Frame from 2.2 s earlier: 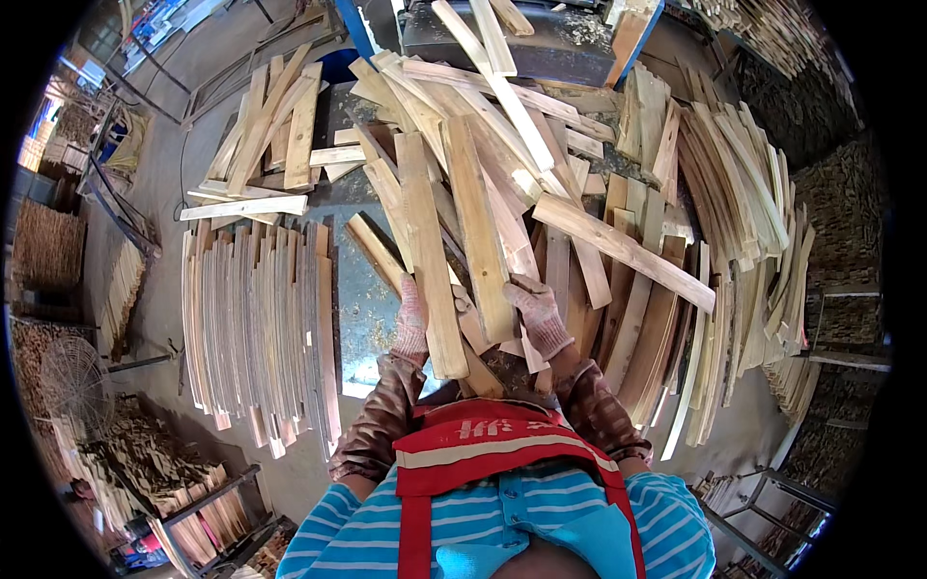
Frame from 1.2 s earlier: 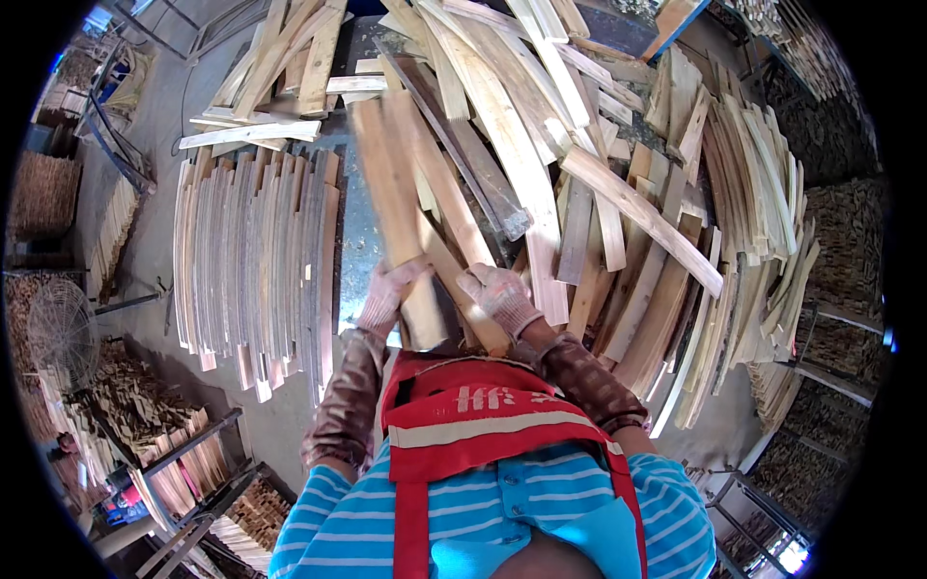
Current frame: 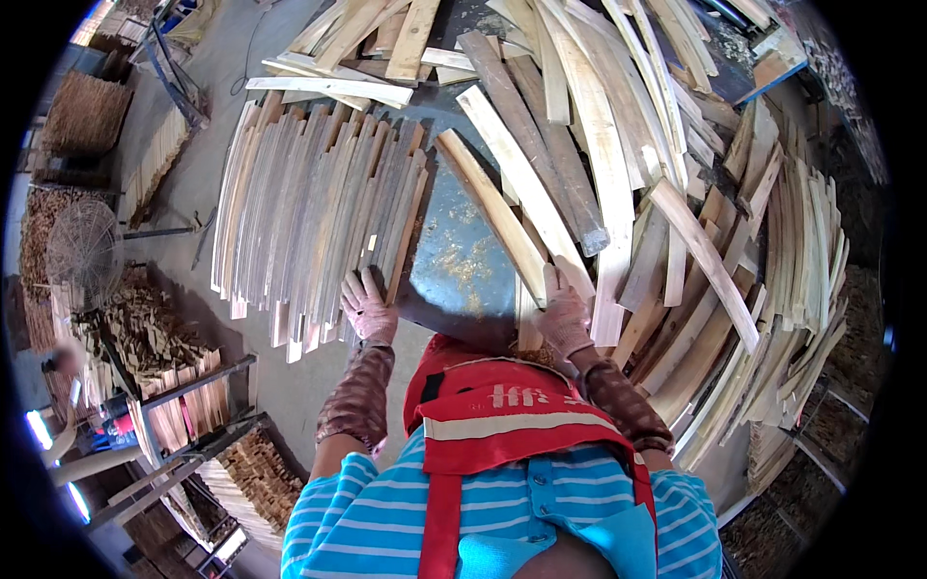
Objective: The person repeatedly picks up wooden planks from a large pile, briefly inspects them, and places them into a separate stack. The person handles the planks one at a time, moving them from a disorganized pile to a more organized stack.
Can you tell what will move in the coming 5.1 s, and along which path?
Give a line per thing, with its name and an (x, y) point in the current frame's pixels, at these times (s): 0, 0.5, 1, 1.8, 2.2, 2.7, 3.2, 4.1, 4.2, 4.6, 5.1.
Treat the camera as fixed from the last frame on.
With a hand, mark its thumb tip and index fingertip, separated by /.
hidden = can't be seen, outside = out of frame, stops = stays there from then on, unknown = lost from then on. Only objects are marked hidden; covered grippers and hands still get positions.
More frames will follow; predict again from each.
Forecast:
orange-edged plank: (494, 217) (460, 223) (492, 220) (460, 216) (491, 227) (452, 224) (500, 216) stops
pale cream plank: (529, 188) (529, 188) (529, 188) (529, 188) (529, 188) (529, 188) (515, 196) (462, 235) (471, 232) (489, 221) (481, 238)
brown bark-faced plank: (521, 130) (521, 130) (521, 130) (521, 130) (521, 130) (521, 130) (521, 130) (521, 130) (516, 114) (530, 167) (474, 183)
knotty bark-backed plank: (565, 159) (565, 159) (565, 159) (565, 159) (565, 159) (565, 159) (565, 159) (565, 159) (565, 159) (565, 159) (548, 127)
left hand: (388, 297)/(365, 270) (386, 315)/(359, 280) (400, 356)/(379, 322) (418, 287)/(414, 257) (401, 287)/(398, 264) (393, 309)/(389, 273) (452, 294)/(450, 261) (467, 279)/(468, 267) (474, 275)/(475, 261) (500, 223)/(495, 209) (477, 252)/(479, 238)
right hand: (538, 312)/(553, 266) (498, 322)/(514, 281) (510, 317)/(529, 281) (560, 298)/(566, 254) (562, 298)/(575, 265) (491, 300)/(509, 278) (532, 288)/(539, 270) (538, 201)/(545, 175) (544, 198)/(548, 173) (534, 222)/(534, 207) (566, 203)/(571, 188)

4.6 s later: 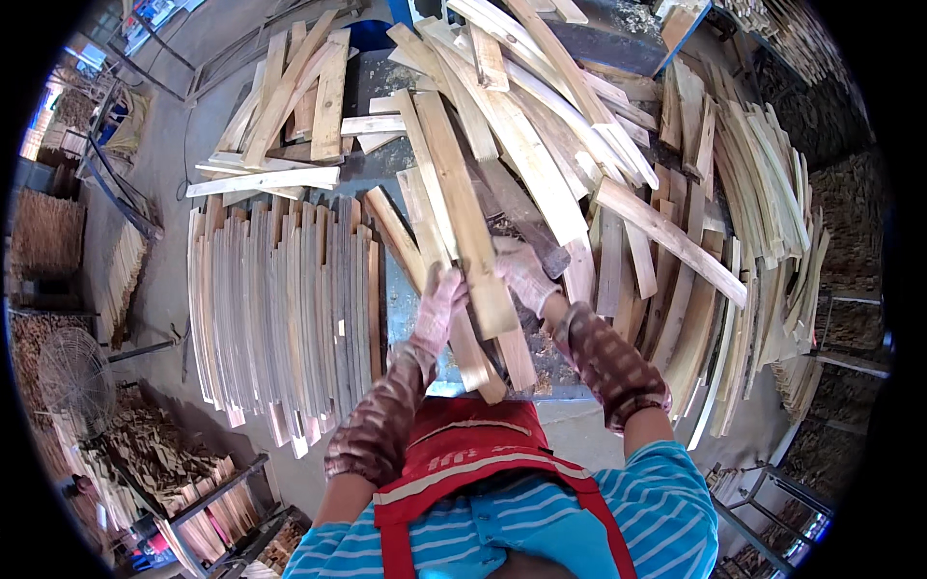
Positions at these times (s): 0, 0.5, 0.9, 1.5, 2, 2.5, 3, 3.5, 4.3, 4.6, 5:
brown bark-faced plank: (463, 210) (414, 244) (431, 265) (422, 255) (380, 228) (364, 220) (378, 217) (445, 262) (512, 295) (528, 318) (473, 308)
knotty bark-backed plank: (510, 200) (469, 164) (482, 247) (454, 301) (418, 273) (406, 264) (417, 254) (459, 265) (524, 292) (540, 316) (482, 310)
left hand: (451, 275)/(444, 260) (438, 310)/(437, 295) (450, 329)/(449, 314) (453, 328)/(454, 310) (425, 343)/(420, 316) (419, 343)/(412, 315) (434, 342)/(414, 312) (448, 328)/(410, 300) (416, 320)/(381, 301) (398, 329)/(374, 310) (465, 309)/(449, 284)
right hand: (484, 262)/(481, 246) (511, 231)/(511, 214) (507, 288)/(496, 282) (465, 310)/(467, 302) (437, 324)/(438, 307) (429, 322)/(432, 303) (413, 322)/(439, 296) (481, 337)/(507, 294) (528, 341)/(533, 306) (564, 345)/(536, 340) (473, 347)/(473, 324)

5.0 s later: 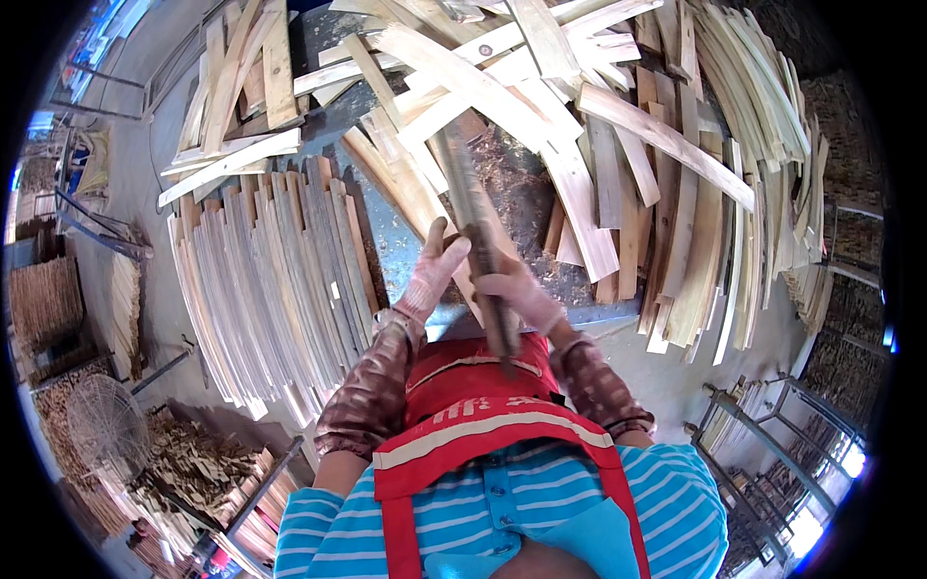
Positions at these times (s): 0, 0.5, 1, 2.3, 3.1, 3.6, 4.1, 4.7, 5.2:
yellowish wide plank: (494, 232) (469, 198) (465, 220) (452, 201) (445, 200) (489, 198) stops
orange-edged plank: (403, 200) (403, 200) (394, 244) (416, 203) (428, 205) (477, 199) stops
pale cream plank: (416, 195) (416, 195) (434, 226) (448, 203) (444, 202) (467, 206) stops
brown bark-faced plank: (469, 239) (379, 209) (347, 215) (368, 217) (350, 217) (358, 234) (358, 234) (358, 234) hidden
knotty bark-backed plank: (479, 239) (403, 253) (388, 238) (383, 214) (362, 207) (368, 215) stops
left hand: (462, 243)/(442, 220) (396, 258)/(396, 232) (395, 259)/(365, 233) (399, 287)/(369, 263) (383, 283)/(354, 256) (482, 250)/(434, 232) (534, 210)/(520, 195) (557, 172)/(556, 161) (504, 131)/(489, 126)
right hand: (477, 280)/(473, 256) (488, 264)/(506, 222) (495, 290)/(513, 245) (495, 292)/(496, 254) (484, 280)/(483, 244) (487, 274)/(493, 259) (634, 142)/(564, 110) (593, 109)/(538, 93) (596, 122)/(581, 116)

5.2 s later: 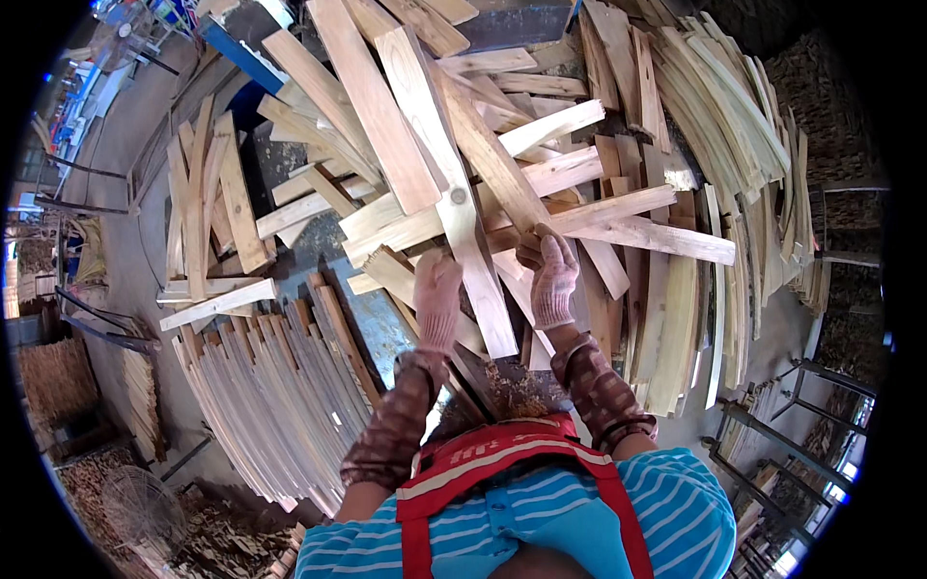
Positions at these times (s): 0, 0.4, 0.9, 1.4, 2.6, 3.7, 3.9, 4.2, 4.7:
white plank with round knot: (455, 198) (462, 200) (443, 287) (353, 330) (347, 376) (347, 376) (347, 376) (347, 376) hidden
short pale plank: (413, 292) (413, 292) (413, 292) (434, 287) (198, 221) (225, 196) stops
wide pinkish plank: (374, 101) (374, 101) (374, 101) (374, 101) (358, 123) (460, 172) (448, 223) (373, 236) (358, 350)
long rough bark-edged strip: hidden hidden (453, 99) (453, 99) (453, 99) (453, 99) (453, 99) (453, 99) (429, 97)
left hand: (460, 263)/(446, 254) (482, 248)/(464, 237) (414, 342)/(404, 338) (371, 363)/(365, 362) (206, 250)/(198, 239) (382, 391)/(349, 376) (423, 329)/(379, 296) (445, 314)/(404, 280) (398, 412)/(367, 395)
right hand: (551, 237)/(537, 228) (534, 275)/(522, 270) (508, 331)/(517, 305) (468, 344)/(473, 332) (421, 204)/(414, 204) (518, 267)/(483, 230) (505, 336)/(470, 292) (481, 333)/(472, 313) (504, 199)/(534, 144)

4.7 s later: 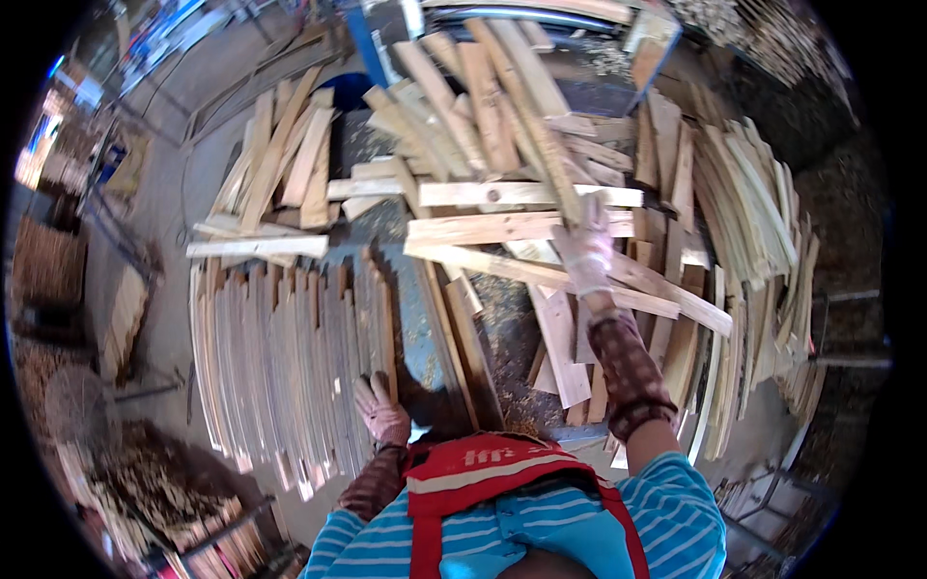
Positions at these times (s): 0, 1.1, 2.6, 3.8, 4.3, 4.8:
wide pinkish plank: (382, 330) (389, 349) stops
long rough bark-edged strip: (532, 127) (464, 198) (730, 286) hidden hidden hidden
long pale pink plank: (529, 69) (529, 69) (529, 69) (529, 69) (529, 69) (545, 202)
reddish bark-edged plank: hidden hidden (592, 108) (592, 108) (542, 150) (544, 160)
left hand: (395, 403)/(373, 376) (497, 289)/(504, 276) (460, 357)/(412, 330) (478, 371)/(432, 348) (515, 317)/(484, 293) (521, 292)/(517, 277)
right hand: (554, 231)/(588, 194) (474, 358)/(514, 307) (626, 351)/(660, 343) (785, 279)/(785, 268) (558, 236)/(574, 209) (536, 250)/(560, 236)

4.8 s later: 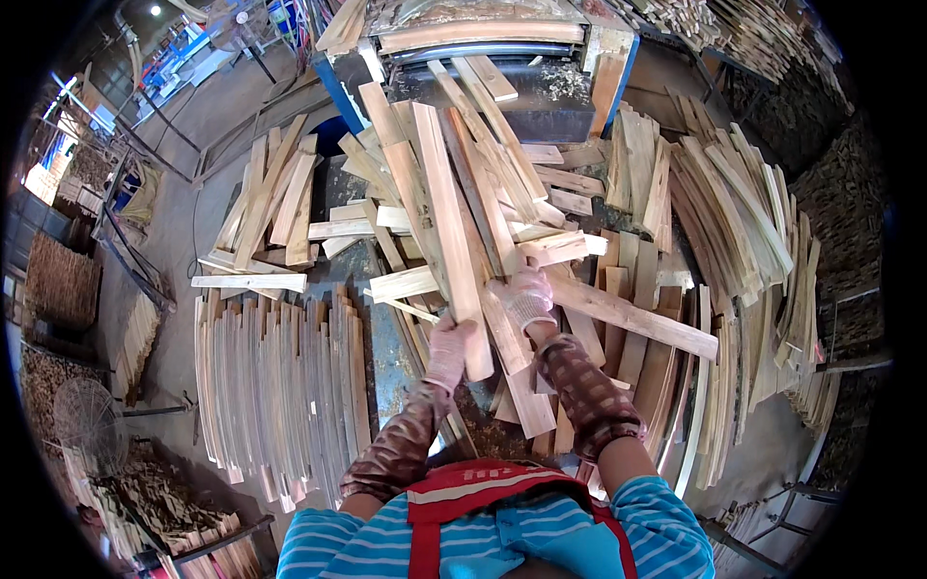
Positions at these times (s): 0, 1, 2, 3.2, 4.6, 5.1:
long pale pink plank: (452, 239) (365, 382) (383, 389) stops
reddish bark-edged plank: (478, 195) (534, 338) (538, 317) (575, 340) (663, 426) (645, 403)
long tapered tan plank: (490, 289) (490, 289) (476, 292) (513, 331) (387, 376) (371, 385)
left hand: (474, 325)/(472, 310) (375, 469)/(359, 447) (471, 355)/(479, 332) (483, 386)/(494, 376) (403, 446)/(397, 444) (427, 416)/(422, 415)
right hand: (491, 283)/(519, 267) (562, 394)/(581, 369) (532, 380)/(560, 350) (537, 398)/(580, 365) (654, 464)/(656, 455) (632, 389)/(646, 368)

